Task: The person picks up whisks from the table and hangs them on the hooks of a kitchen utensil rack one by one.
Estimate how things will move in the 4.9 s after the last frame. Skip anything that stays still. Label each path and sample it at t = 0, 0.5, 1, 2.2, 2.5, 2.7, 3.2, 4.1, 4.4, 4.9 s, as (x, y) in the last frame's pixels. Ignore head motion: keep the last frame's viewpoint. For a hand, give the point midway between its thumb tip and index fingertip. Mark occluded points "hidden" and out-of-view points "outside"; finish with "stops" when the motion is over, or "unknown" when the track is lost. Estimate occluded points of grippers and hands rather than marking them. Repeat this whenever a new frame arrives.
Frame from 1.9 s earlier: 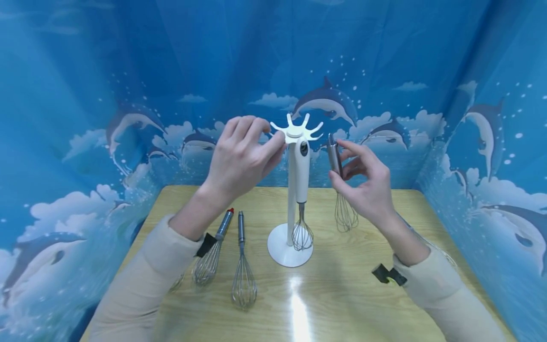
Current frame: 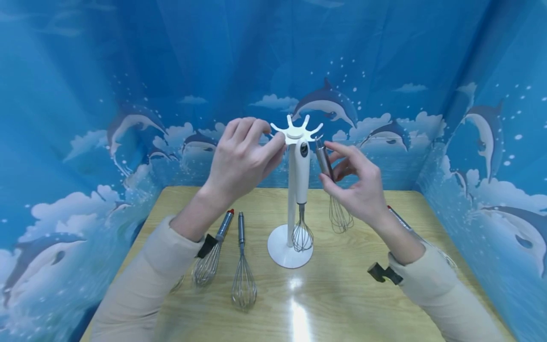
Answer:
small steel whisk: (331, 184) (327, 184) (324, 183) (321, 189) (322, 189) (323, 191) (324, 193) (310, 188) stops
white utensil rack: (291, 195) (291, 195) (292, 195) (292, 197) (293, 197) (295, 198) (302, 199) (296, 196) stops
white handled whisk: (302, 197) (302, 197) (302, 197) (303, 200) (304, 200) (302, 201) (301, 202) (283, 194) stops
right hand: (325, 160) (321, 161) (319, 161) (318, 167) (319, 167) (320, 169) (323, 173) (307, 167) stops

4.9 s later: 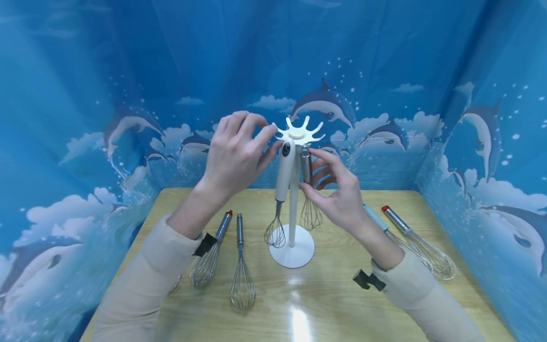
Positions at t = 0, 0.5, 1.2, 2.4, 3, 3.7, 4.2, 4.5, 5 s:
small steel whisk: (309, 187) (302, 190) (301, 192) (296, 191) stops
white handled whisk: (280, 196) (278, 197) (276, 196) (270, 190) stops
right hand: (305, 168) (301, 172) (301, 176) (295, 175) (296, 175) (299, 178) (310, 188) (317, 193) (335, 202)

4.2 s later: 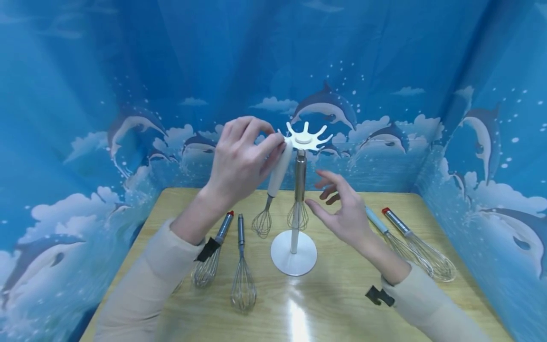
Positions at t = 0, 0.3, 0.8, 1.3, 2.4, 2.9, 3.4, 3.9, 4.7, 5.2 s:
right hand: (313, 188) (319, 194) (337, 203) (350, 204) (362, 200) (364, 200) (365, 203) (367, 208) (366, 211) (362, 212)

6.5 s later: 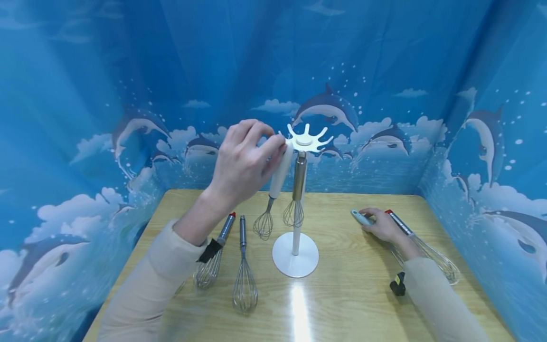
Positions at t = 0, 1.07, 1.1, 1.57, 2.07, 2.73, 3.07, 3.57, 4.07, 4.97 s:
light blue handled whisk: (385, 241) (382, 238) (382, 238) (380, 236) (377, 234) (370, 230) (366, 228) (359, 224) (355, 223) (346, 220)
right hand: (360, 219) (359, 211) (359, 211) (358, 208) (355, 203) (351, 199) (348, 196) (343, 194) (338, 192) (333, 191)

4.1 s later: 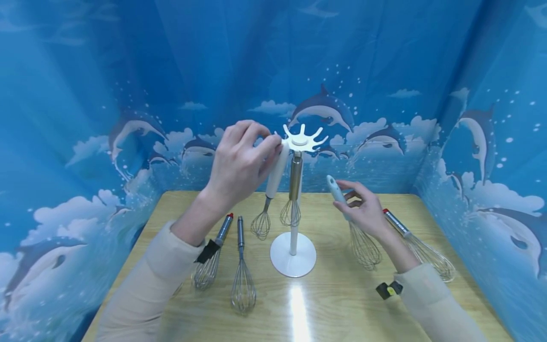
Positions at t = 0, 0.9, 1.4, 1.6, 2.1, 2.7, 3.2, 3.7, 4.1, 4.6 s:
light blue handled whisk: (351, 221) (342, 219) (340, 216) (338, 215) (336, 212) (334, 206) (334, 205) (335, 205) (331, 203) (329, 203)
right hand: (334, 191) (329, 190) (329, 188) (328, 187) (329, 181) (329, 175) (329, 173) (325, 171) (323, 170) (321, 170)

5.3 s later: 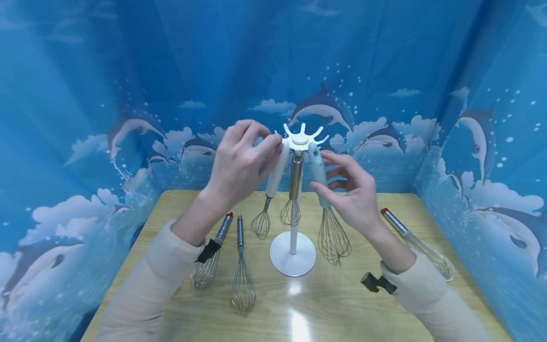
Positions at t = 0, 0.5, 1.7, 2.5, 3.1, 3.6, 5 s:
light blue handled whisk: (326, 203) (317, 199) (316, 202) (315, 201) stops
left hand: (279, 143) (279, 143) (279, 143) (282, 143) (289, 147) (294, 151) (294, 152)
right hand: (317, 170) (315, 170) (315, 172) (316, 175) (315, 174) (315, 174) (357, 188)

